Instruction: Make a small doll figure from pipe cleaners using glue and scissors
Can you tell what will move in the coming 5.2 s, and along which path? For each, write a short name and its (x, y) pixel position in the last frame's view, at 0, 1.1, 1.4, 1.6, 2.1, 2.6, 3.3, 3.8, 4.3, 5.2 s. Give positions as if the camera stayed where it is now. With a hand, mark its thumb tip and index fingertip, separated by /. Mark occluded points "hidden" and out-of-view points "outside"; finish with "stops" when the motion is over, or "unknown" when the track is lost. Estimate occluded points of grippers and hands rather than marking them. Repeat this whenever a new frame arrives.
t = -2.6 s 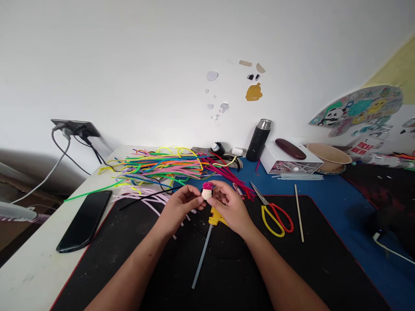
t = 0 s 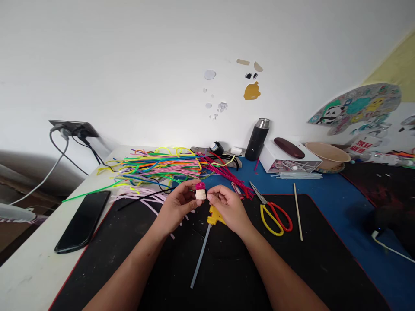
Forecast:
left hand: (203, 201)/(200, 183) (203, 201)/(200, 183) (204, 202)/(202, 184) (204, 204)/(204, 185) (198, 197)/(202, 183) stops
right hand: (207, 195)/(208, 196) (209, 193)/(207, 185) (203, 202)/(203, 184) (204, 203)/(203, 184) (204, 202)/(204, 185) (203, 203)/(204, 184) stops

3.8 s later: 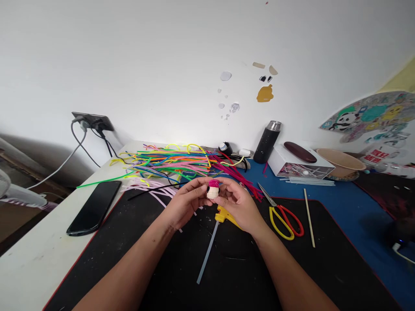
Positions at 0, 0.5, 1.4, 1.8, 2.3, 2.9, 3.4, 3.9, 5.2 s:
small cream and magenta pipe cleaner doll: (213, 190) (213, 190) (213, 190) (216, 188) (222, 186) (221, 186) (221, 186) (216, 186) (213, 189)
left hand: (208, 186)/(213, 183) (210, 187)/(212, 183) (210, 187)/(212, 183) (203, 181)/(213, 178) (211, 199)/(217, 178) (212, 197)/(216, 178) (211, 196)/(216, 179) (215, 199)/(213, 175) (217, 199)/(214, 181)
right hand: (213, 198)/(214, 180) (212, 198)/(213, 181) (213, 199)/(213, 181) (217, 196)/(218, 178) (228, 195)/(223, 178) (226, 195)/(221, 179) (224, 194)/(220, 179) (218, 193)/(217, 177) (222, 187)/(219, 184)

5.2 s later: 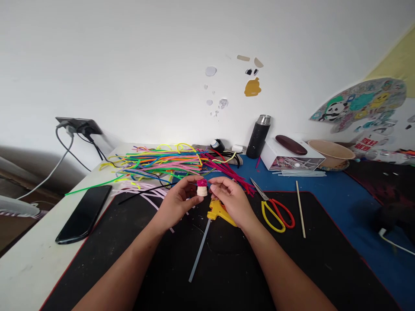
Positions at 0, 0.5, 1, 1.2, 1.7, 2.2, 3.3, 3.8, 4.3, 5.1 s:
small cream and magenta pipe cleaner doll: (202, 188) (204, 189) (204, 190) (204, 190) (202, 187) (202, 188) (199, 184) (190, 178) (198, 184) (204, 189)
left hand: (206, 198)/(203, 180) (206, 199)/(204, 182) (207, 199)/(204, 183) (207, 199)/(204, 183) (206, 197)/(201, 180) (205, 198)/(203, 180) (201, 194)/(199, 175) (194, 187)/(190, 169) (200, 194)/(199, 174) (206, 199)/(204, 178)
right hand: (210, 186)/(209, 183) (208, 187)/(207, 183) (208, 187)/(207, 185) (208, 186)/(207, 185) (211, 184)/(209, 178) (203, 195)/(202, 178) (204, 194)/(203, 178) (206, 191)/(204, 180) (209, 186)/(208, 182) (208, 186)/(209, 186)

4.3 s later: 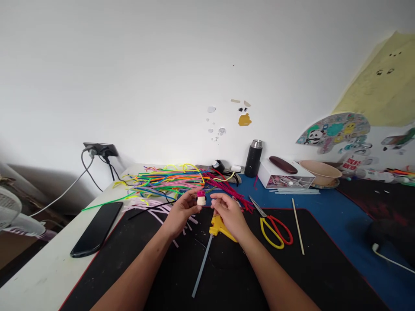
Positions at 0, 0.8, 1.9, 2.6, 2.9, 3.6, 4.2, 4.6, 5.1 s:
small cream and magenta pipe cleaner doll: (201, 199) (207, 203) (207, 203) (207, 203) (207, 203) (207, 203) (203, 206) (205, 211) (203, 211)
left hand: (204, 207)/(202, 190) (209, 211)/(207, 194) (209, 211)/(207, 194) (209, 211)/(207, 194) (209, 210)/(207, 194) (209, 211)/(207, 193) (201, 212)/(204, 201) (203, 216)/(206, 206) (201, 216)/(203, 206)
right hand: (211, 200)/(210, 197) (210, 200)/(211, 201) (211, 199)/(211, 201) (211, 199)/(211, 202) (211, 199)/(211, 201) (211, 199)/(211, 201) (219, 193)/(219, 195) stops

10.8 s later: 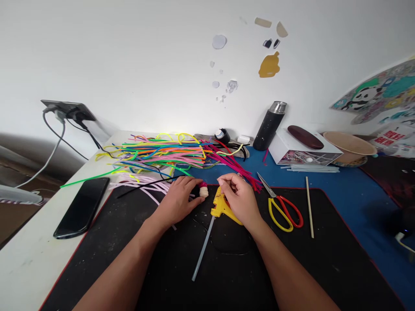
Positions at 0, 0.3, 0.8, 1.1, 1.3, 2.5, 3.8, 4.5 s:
black pipe cleaner: (148, 184) (148, 184) (148, 184) (148, 184) (148, 184) (163, 182) (169, 166) (163, 174)
left hand: (203, 196)/(205, 183) (205, 195)/(203, 179) (190, 173)/(189, 171) (180, 167)/(180, 166) (174, 166)/(175, 163) (114, 156)/(132, 166) (199, 182)/(196, 181) (200, 181)/(197, 179)
right hand: (220, 180)/(218, 182) (228, 175)/(226, 177) (248, 165)/(244, 168) (260, 168)/(255, 171) (244, 178)/(242, 184) (185, 176)/(183, 174) (202, 186)/(199, 186) (208, 189)/(206, 189)

